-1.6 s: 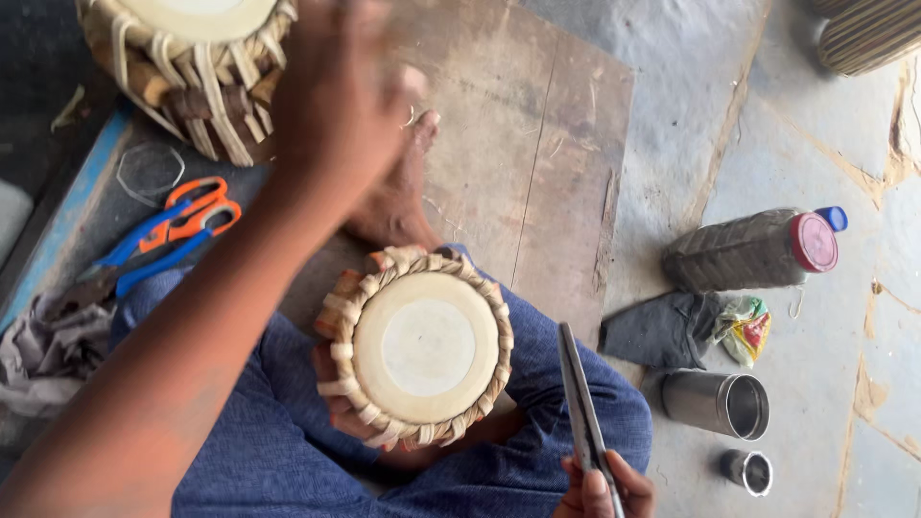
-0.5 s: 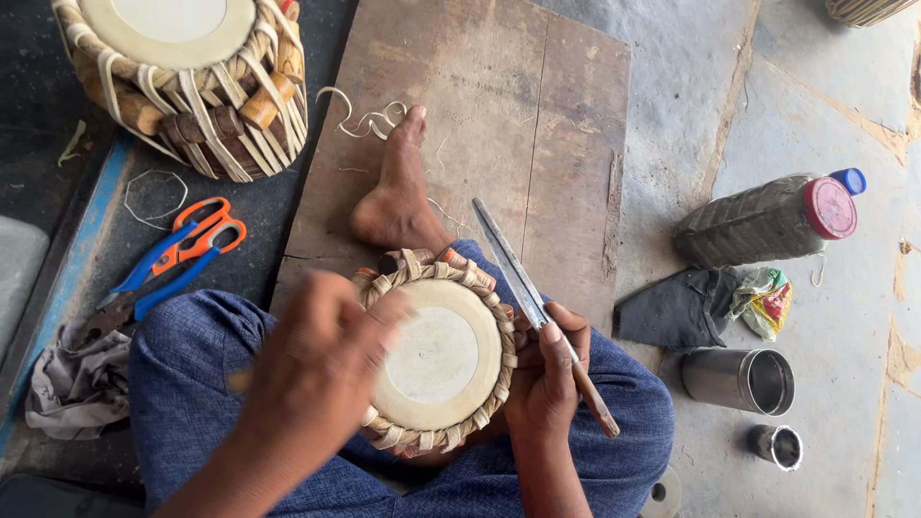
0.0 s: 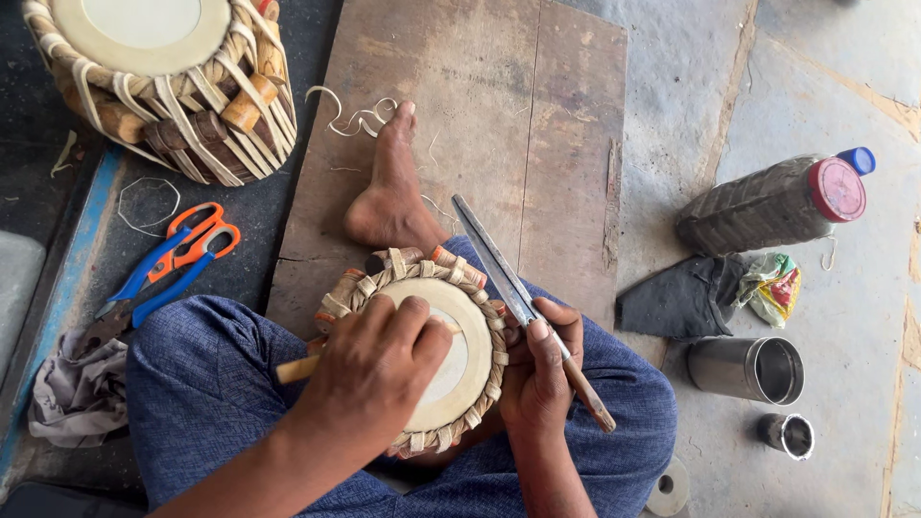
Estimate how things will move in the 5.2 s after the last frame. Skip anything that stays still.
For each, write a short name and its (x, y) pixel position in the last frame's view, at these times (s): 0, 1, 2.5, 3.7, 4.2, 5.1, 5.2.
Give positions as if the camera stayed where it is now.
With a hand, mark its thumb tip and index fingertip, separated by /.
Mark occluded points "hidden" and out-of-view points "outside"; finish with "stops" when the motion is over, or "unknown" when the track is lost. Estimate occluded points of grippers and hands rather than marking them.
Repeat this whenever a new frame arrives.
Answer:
small tabla drum with orange pegs: (416, 353) (407, 354) (394, 360) (384, 372) (378, 369) (426, 350) (431, 346)
long metal knife: (530, 314) (522, 395) (510, 410) (495, 434) (485, 446) (548, 299) (547, 286)
flat bamboo stick: (299, 370) (298, 386) (296, 360) (305, 322) (308, 309) hidden hidden
left hand: (423, 357)/(431, 332) (431, 357)/(436, 317) (428, 355)/(428, 324) (429, 356)/(439, 328) (426, 361)/(446, 333) (348, 300)/(358, 270) (348, 316)/(356, 284)
right hand: (538, 329)/(544, 308) (526, 427)/(542, 407) (516, 442)/(530, 436) (496, 478)/(514, 473) (481, 493)/(501, 493) (563, 326)/(563, 299) (564, 307)/(564, 285)

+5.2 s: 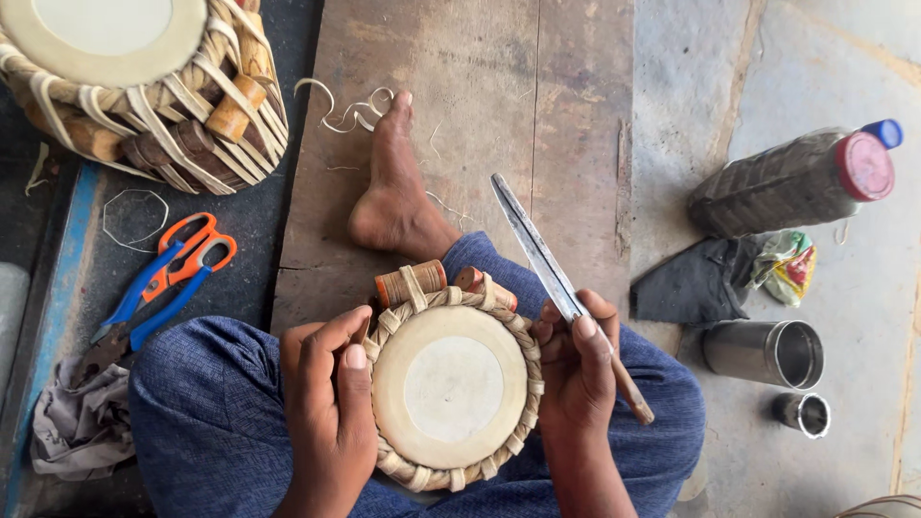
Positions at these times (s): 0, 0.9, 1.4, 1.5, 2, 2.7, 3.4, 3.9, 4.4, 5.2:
small tabla drum with orange pegs: (449, 384) (467, 378) (455, 372) (454, 375) (448, 381) (452, 387) (446, 389) (440, 389) (433, 389) (448, 378)
long metal knife: (567, 299) (634, 402) (583, 362) (578, 352) (575, 412) (571, 412) (556, 423) (547, 434) (536, 443) (568, 355)
flat bamboo stick: hidden (263, 418) (340, 408) (345, 430) (327, 437) (332, 434) (326, 419) (322, 408) (320, 390) hidden
left hand: (357, 350)/(364, 314) (398, 378)/(413, 337) (479, 379)/(483, 339) (472, 373)/(477, 333) (466, 380)/(467, 341) (472, 380)/(470, 345) (479, 385)/(468, 356) (478, 394)/(473, 361) (470, 398)/(470, 366) (386, 286)/(396, 257)
right hand: (587, 324)/(585, 296) (650, 420)/(650, 394) (603, 391)/(602, 357) (594, 383)/(595, 349) (582, 442)/(610, 432) (581, 442)/(605, 430) (570, 461)/(592, 453) (559, 472)/(585, 468) (544, 495)/(569, 488) (586, 381)/(579, 350)

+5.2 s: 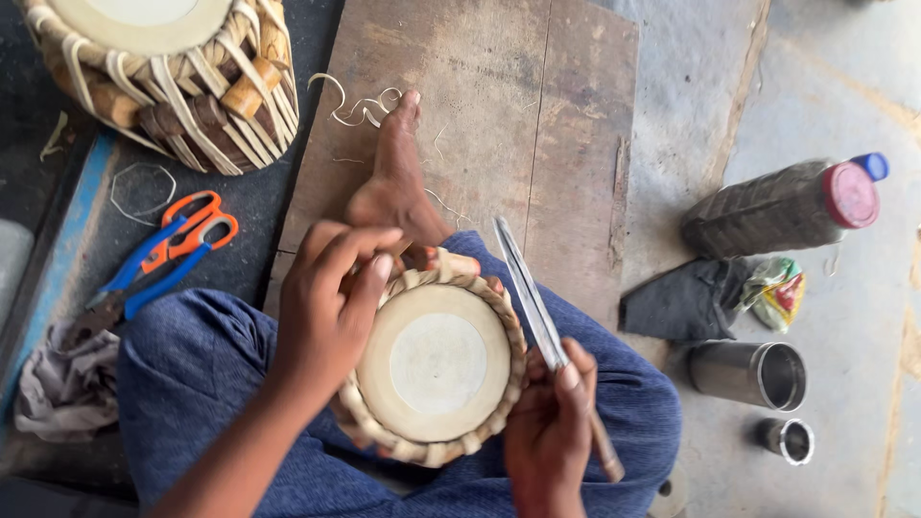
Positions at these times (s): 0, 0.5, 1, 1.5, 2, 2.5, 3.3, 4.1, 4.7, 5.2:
small tabla drum with orange pegs: (433, 363) (457, 365) (451, 355) (454, 347) (459, 346) (453, 348) (459, 352) (450, 353) (443, 351) (438, 350)
long metal knife: (554, 350) (573, 288) (597, 299) (612, 357) (612, 371) (578, 387) (573, 395) (553, 408) (541, 415) (532, 424)
flat bamboo stick: hidden hidden (351, 305) (305, 363) (335, 370) (337, 380) (339, 380) (336, 354) (335, 337) (337, 325)
left hand: (378, 268)/(389, 240) (362, 340)/(361, 310) (348, 320)/(344, 290) (450, 357)/(466, 322) (473, 343)/(478, 325) (475, 348)/(481, 306) (475, 347)/(475, 311) (473, 346)/(476, 314) (473, 349)/(478, 319) (470, 349)/(479, 324)
right hand: (569, 376)/(565, 346) (589, 300)/(586, 276) (622, 315)/(610, 297) (636, 374)/(626, 353) (632, 389)/(623, 367) (585, 422)/(614, 397) (572, 417)/(593, 397) (554, 439)/(574, 421) (543, 454)/(564, 440) (529, 467)/(555, 455)

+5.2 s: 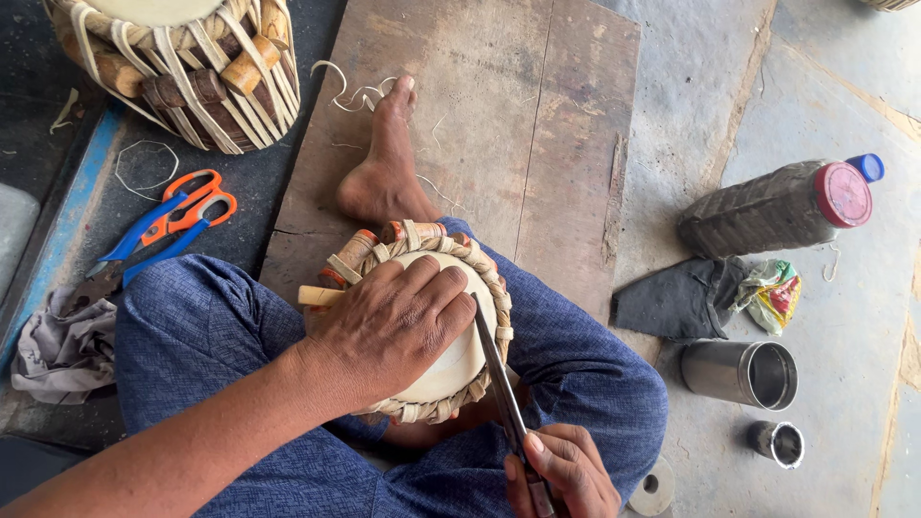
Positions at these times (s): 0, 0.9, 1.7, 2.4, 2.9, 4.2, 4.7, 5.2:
small tabla drum with orange pegs: (417, 325) (439, 332) (450, 326) (446, 319) (447, 321) (440, 327) (437, 327) (431, 330)
long metal knife: (511, 406) (556, 289) (565, 279) (568, 357) (543, 359) (528, 378) (521, 389) (514, 399)
flat bamboo stick: (319, 296) hidden (270, 322) (335, 348) (335, 349) (331, 334) (330, 322) (330, 315)
left hand: (449, 326)/(459, 301) (364, 267)/(368, 254) (399, 291)/(400, 254) (466, 322)/(466, 286) (467, 325)/(471, 284) (468, 326)/(465, 305) (464, 331)/(470, 305) (463, 333)/(464, 312)
right hand: (507, 449)/(530, 435) (569, 309)/(566, 285) (582, 296)/(579, 272) (579, 401)/(611, 375) (556, 399)/(577, 374) (538, 423)/(562, 405) (530, 442)/(556, 423) (518, 461)/(545, 445)

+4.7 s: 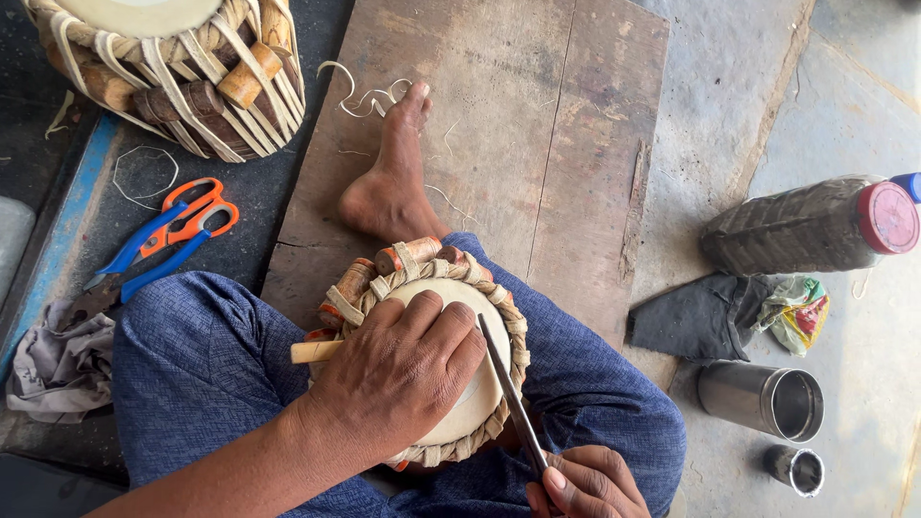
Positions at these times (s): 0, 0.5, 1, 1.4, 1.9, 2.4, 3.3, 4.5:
long metal knife: (520, 419) (512, 427) (496, 453) (546, 370) (572, 298) (563, 267) (560, 281) (543, 378)
flat bamboo stick: (312, 351) (313, 342) (317, 309) hidden hidden hidden (279, 358) (307, 380)
left hand: (459, 365)/(467, 336) (457, 366)/(460, 342) (441, 359)/(452, 349) (389, 215)/(405, 186) (338, 331)/(346, 301) (330, 356)/(337, 329) (427, 341)/(431, 328) (449, 352)/(452, 304)
right hand: (527, 475)/(555, 462) (513, 493)/(542, 482) (507, 512)/(529, 501) (564, 397)/(562, 364) (582, 317)/(588, 293) (570, 280)/(579, 258) (566, 289)/(572, 270) (558, 414)/(576, 393)

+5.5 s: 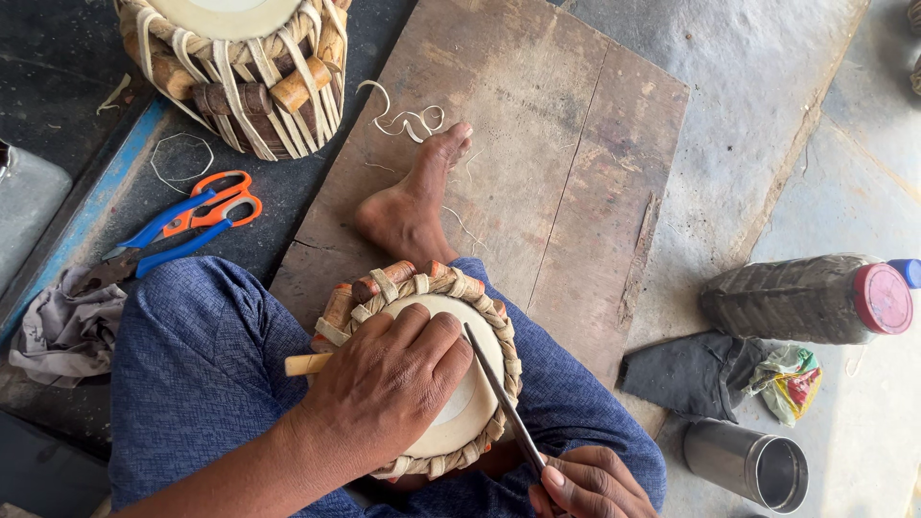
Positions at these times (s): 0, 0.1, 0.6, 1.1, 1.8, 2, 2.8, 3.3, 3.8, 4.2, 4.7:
small tabla drum with orange pegs: (422, 373) (420, 374) (412, 373) (403, 374) (433, 384) (439, 395) (415, 373) (400, 374) stops
long metal knife: (520, 429) (519, 430) (509, 436) (500, 454) (563, 387) (574, 362) (591, 378) (522, 402) (522, 403) (515, 408) (513, 416)
flat bamboo stick: (305, 364) (306, 363) (303, 347) (305, 332) hidden hidden (279, 401) (278, 391) (280, 393) (280, 386) (282, 379)
left hand: (448, 376)/(452, 349) (449, 375)/(454, 348) (445, 379)/(450, 349) (441, 380)/(445, 358) (393, 277)/(407, 250) (373, 313)/(385, 282) (421, 382)/(428, 351) (426, 378)/(431, 332) (434, 377)/(431, 332) (432, 376)/(428, 340) (429, 374)/(428, 339)
right hand: (530, 479)/(552, 459) (527, 481)/(550, 462) (515, 496)/(539, 480) outside/(528, 506) (580, 415)/(577, 387) (593, 384)/(592, 357) (607, 413)/(612, 389) (539, 446)/(558, 429) (547, 455)/(559, 435) (538, 454)/(549, 439) (528, 464)/(547, 452)

